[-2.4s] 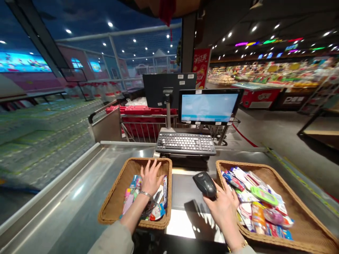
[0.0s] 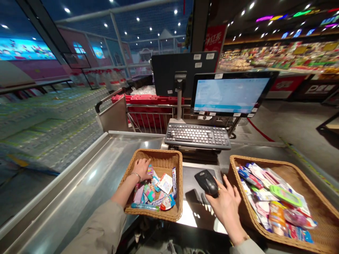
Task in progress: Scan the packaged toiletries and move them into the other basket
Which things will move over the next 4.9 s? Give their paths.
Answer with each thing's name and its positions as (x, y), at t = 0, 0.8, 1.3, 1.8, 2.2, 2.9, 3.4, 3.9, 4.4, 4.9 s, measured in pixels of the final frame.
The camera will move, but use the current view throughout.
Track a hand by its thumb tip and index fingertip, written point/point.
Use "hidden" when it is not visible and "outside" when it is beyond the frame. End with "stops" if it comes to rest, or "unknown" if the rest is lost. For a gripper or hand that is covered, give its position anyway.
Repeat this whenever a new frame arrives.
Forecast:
black barcode scanner: (207, 183) (207, 184) (208, 184) (207, 181) (209, 181) (212, 182) (217, 185) (219, 186) (220, 187) (221, 189)
pink and teal blister pack: (150, 172) (155, 182) (155, 183) (159, 170) (170, 164) (184, 162) (193, 162) (198, 163) stops
left hand: (151, 178)/(151, 160) (157, 185)/(157, 176) (155, 189)/(154, 179) (158, 171)/(159, 164) (165, 165)/(167, 160) (180, 164)/(182, 159) (190, 164)/(191, 159) (194, 164)/(196, 160) stops
right hand: (208, 192)/(209, 189) (209, 194)/(210, 190) (210, 194)/(210, 191) (209, 192)/(210, 188) (212, 192)/(211, 187) (217, 195)/(214, 188) (223, 199)/(219, 188) (226, 201)/(221, 191) stops

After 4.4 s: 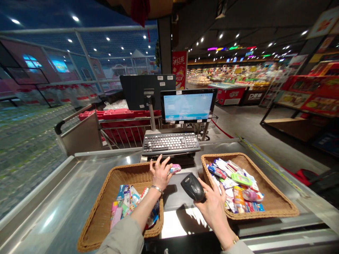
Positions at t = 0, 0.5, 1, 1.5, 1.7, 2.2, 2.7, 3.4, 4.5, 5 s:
black barcode scanner: (193, 187) (194, 189) (201, 188) (217, 189) (225, 190) (249, 195) (267, 205) (269, 205) (217, 183) (199, 181)
pink and teal blister pack: (174, 169) (175, 168) (178, 168) (190, 167) (196, 166) (212, 168) (225, 176) hidden (250, 190) (250, 190)
left hand: (172, 171)/(173, 166) (172, 171)/(174, 167) (177, 170)/(177, 166) (190, 169)/(190, 164) (196, 168)/(196, 163) (211, 170)/(212, 164) (226, 176)/(229, 169) (234, 181)/(237, 166) (185, 172)/(183, 160) (166, 176)/(163, 165)
right hand: (199, 199)/(195, 190) (199, 199)/(196, 190) (207, 199)/(203, 190) (221, 200)/(219, 191) (226, 199)/(228, 189) (247, 202)/(250, 198) (266, 212)/(268, 211) (266, 212)/(268, 212) (218, 191)/(220, 185) (201, 189)/(202, 183)

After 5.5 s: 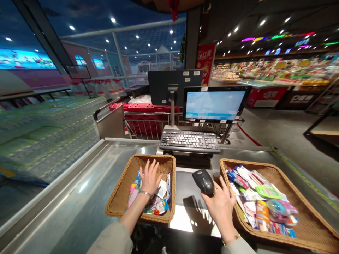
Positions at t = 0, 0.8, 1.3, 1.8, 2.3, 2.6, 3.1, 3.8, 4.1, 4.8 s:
black barcode scanner: (203, 181) (196, 184) (193, 183) (192, 183) (195, 183) (194, 182) (197, 182) (202, 183) (205, 184) (210, 188)
pale pink flat package: (133, 198) (133, 198) (133, 198) (133, 198) (130, 200) (139, 189) (151, 178) (167, 169) (173, 168) (187, 168)
left hand: (160, 173)/(159, 163) (140, 184)/(145, 169) (134, 189)/(143, 182) (136, 192)/(138, 196) (135, 188)/(135, 193) (136, 184)/(138, 183) (147, 180)/(148, 175) (163, 171)/(163, 166) (168, 169)/(169, 165) (180, 168)/(181, 164)
right hand: (205, 191)/(206, 184) (197, 192)/(198, 188) (193, 191)/(195, 189) (192, 191)/(195, 189) (195, 191)/(197, 189) (195, 190)/(197, 188) (198, 191)/(199, 187) (206, 193)/(205, 189) (210, 195)/(208, 188) (216, 200)/(213, 193)

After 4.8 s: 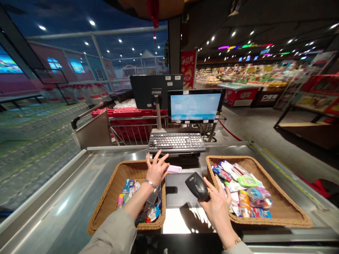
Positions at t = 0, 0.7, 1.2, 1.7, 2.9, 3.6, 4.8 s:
black barcode scanner: (197, 186) (202, 187) (209, 189) (226, 193) (278, 212) (302, 225) (236, 186)
pale pink flat package: (174, 169) (180, 168) (185, 168) (197, 170) (229, 179) (253, 197) (267, 213)
left hand: (169, 170)/(169, 166) (175, 168)/(176, 165) (180, 168)/(181, 165) (191, 169)/(193, 165) (227, 181)/(226, 175) (254, 202)/(248, 193) (208, 176)/(205, 165)
right hand: (203, 197)/(200, 190) (208, 197)/(204, 189) (214, 199)/(211, 194) (228, 202)/(229, 194) (275, 219)/(278, 222) (297, 231)/(301, 234) (234, 193)/(238, 192)

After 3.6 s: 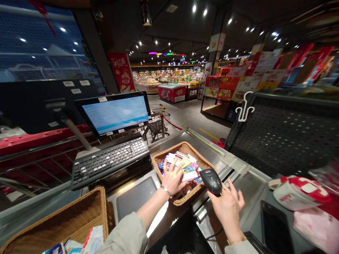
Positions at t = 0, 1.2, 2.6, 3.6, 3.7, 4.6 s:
black barcode scanner: (211, 181) (172, 178) (134, 201) (131, 205) stops
pale pink flat package: (190, 176) (199, 183) stops
left hand: (188, 182)/(183, 176) (149, 182)/(145, 172) outside/(66, 239) outside outside outside
right hand: (209, 188)/(212, 187) (170, 186)/(175, 182) (134, 212)/(139, 205) (131, 216)/(136, 210) (130, 216)/(137, 210) (131, 214)/(137, 207)

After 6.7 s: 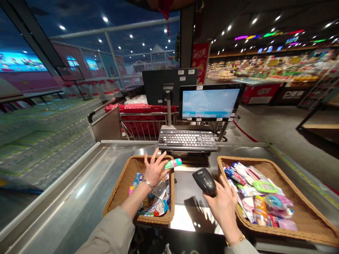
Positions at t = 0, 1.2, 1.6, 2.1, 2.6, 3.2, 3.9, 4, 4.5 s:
black barcode scanner: (204, 181) (217, 188) (218, 189) (219, 189) (222, 191) (244, 197) (278, 208) (283, 211) (305, 221)
green and pink tube: (173, 164) (195, 166) (196, 167) (198, 166) (200, 166) (215, 168) (239, 173) (242, 174) (255, 175)
left hand: (169, 169)/(168, 162) (190, 171)/(191, 163) (192, 170)/(193, 164) (193, 170)/(193, 163) (195, 170)/(196, 163) (209, 172)/(211, 165) (233, 177)/(234, 168) (235, 178)/(237, 169) (250, 177)/(250, 171)
right hand: (206, 191)/(207, 187) (220, 199)/(219, 190) (221, 200)/(221, 192) (224, 200)/(222, 192) (226, 203)/(224, 195) (244, 207)/(248, 201) (275, 216)/(280, 215) (280, 218)/(284, 218) (302, 229)/(306, 231)

